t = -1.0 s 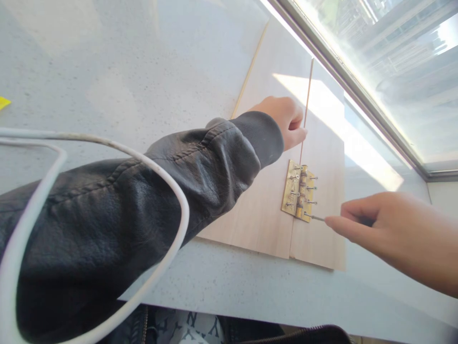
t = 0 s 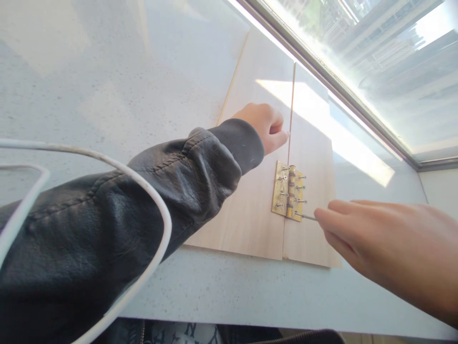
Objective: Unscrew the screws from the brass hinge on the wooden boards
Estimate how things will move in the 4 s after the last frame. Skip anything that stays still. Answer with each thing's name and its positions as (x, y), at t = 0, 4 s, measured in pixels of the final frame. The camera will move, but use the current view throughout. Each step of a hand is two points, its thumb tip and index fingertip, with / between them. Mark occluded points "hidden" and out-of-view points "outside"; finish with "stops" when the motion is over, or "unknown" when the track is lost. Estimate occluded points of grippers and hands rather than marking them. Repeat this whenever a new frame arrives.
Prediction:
black-handled screwdriver: (315, 219) (332, 228)
right hand: (338, 227)/(340, 240) (334, 241)/(356, 258)

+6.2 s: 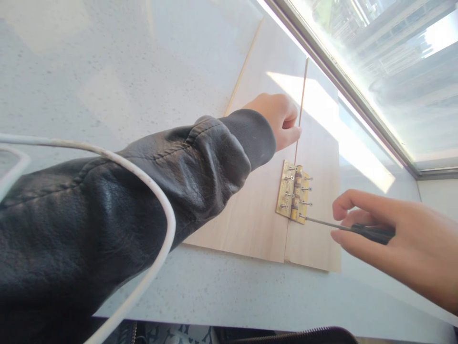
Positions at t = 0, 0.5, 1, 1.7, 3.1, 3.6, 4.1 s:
black-handled screwdriver: hidden hidden (352, 232) (321, 223) (347, 201) (351, 204) (370, 208)
wooden boards joined by a brass hinge: (285, 162) (285, 162) (285, 162) (285, 162) (285, 162) (296, 180) (357, 207)
left hand: (298, 131)/(282, 140) (297, 130)/(283, 139) (297, 130)/(282, 140) (300, 131)/(280, 141) (245, 111)/(223, 94) (297, 77)/(256, 78) outside/(436, 45)

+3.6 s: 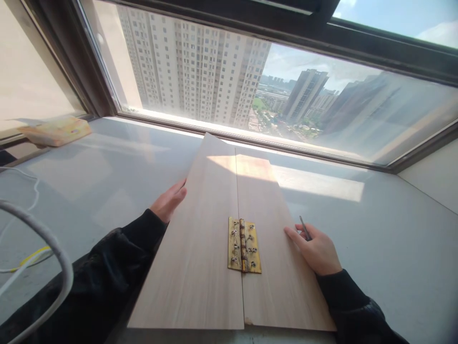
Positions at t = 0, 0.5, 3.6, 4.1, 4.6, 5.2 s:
black-handled screwdriver: (306, 230) (312, 229) hidden hidden (318, 235) (309, 239)
wooden boards joined by a brass hinge: (235, 229) (267, 236) (352, 209) stops
left hand: (187, 185)/(189, 178) (252, 185)/(234, 157) (186, 192)/(188, 204) (197, 198)/(193, 210) (201, 201)/(195, 213) (203, 205)/(197, 218)

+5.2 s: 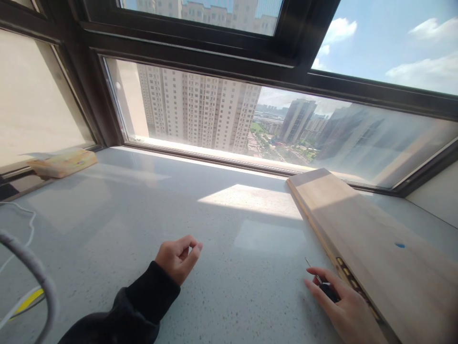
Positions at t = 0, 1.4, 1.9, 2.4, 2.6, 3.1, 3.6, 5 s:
black-handled screwdriver: (322, 285) hidden hidden (247, 326) (244, 331) (246, 330) (246, 327) (246, 324)
left hand: (200, 244)/(193, 259) outside/(240, 329) (244, 336)/(248, 320) (238, 339)/(221, 329) (237, 339)/(219, 331) (235, 330)/(220, 333) (239, 341)/(237, 318) (234, 322)/(229, 322)

